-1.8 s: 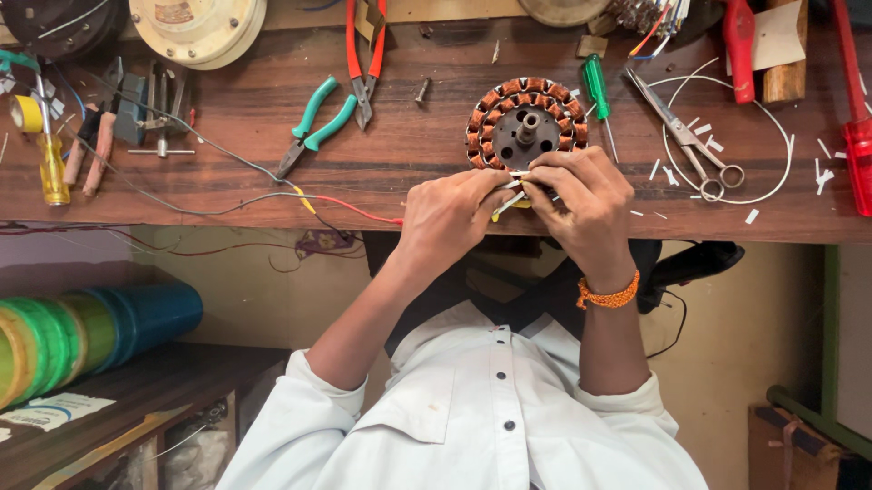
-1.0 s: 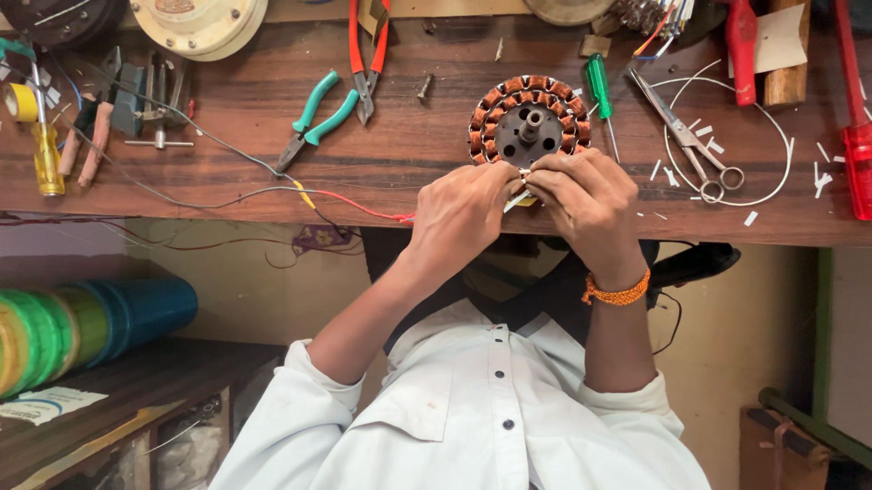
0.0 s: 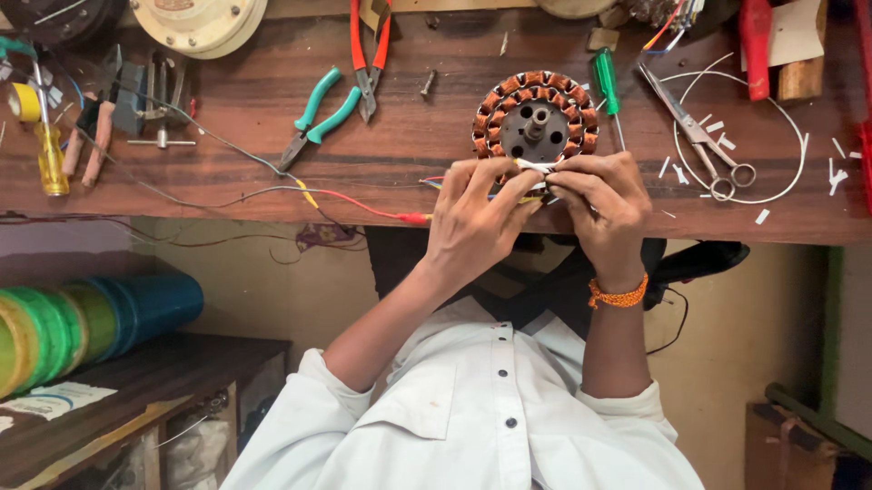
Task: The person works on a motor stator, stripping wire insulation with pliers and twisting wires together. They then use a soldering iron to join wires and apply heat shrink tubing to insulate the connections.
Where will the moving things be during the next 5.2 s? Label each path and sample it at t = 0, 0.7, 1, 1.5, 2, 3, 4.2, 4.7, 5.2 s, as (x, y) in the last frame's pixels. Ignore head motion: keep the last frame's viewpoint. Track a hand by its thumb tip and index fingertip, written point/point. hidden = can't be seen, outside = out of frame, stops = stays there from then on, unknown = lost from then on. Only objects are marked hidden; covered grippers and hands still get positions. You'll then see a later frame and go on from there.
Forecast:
left hand: (534, 204)/(536, 176) (534, 205)/(535, 183) (540, 194)/(542, 182) (526, 197)/(521, 184) (507, 194)/(512, 172) (504, 179)/(510, 164) (520, 192)/(524, 176) (506, 203)/(504, 190) (516, 201)/(514, 193)
right hand: (554, 184)/(557, 171) (555, 178)/(558, 168) (556, 177)/(558, 167) (540, 191)/(551, 172) (525, 187)/(529, 176) (527, 185)/(534, 174) (532, 190)/(541, 177) (527, 194)/(536, 184) (528, 197)/(539, 182)

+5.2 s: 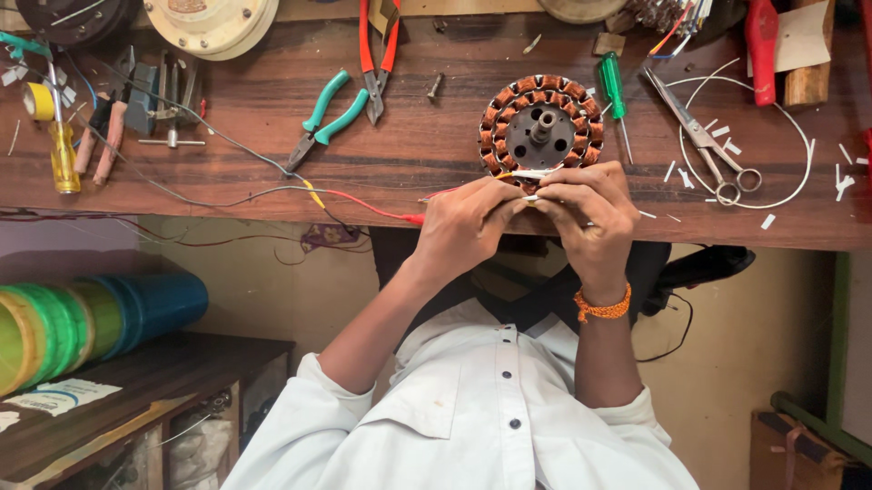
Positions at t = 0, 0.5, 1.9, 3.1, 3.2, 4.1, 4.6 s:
left hand: (522, 204)/(520, 196) (522, 194)/(527, 181) (527, 187)/(523, 161) (532, 184)/(520, 165) stops
right hand: (534, 200)/(545, 185) (541, 187)/(549, 178) (551, 184)/(563, 172) (566, 188)/(556, 175) (567, 191)/(556, 176) (582, 201)/(555, 176) (588, 204)/(556, 177)

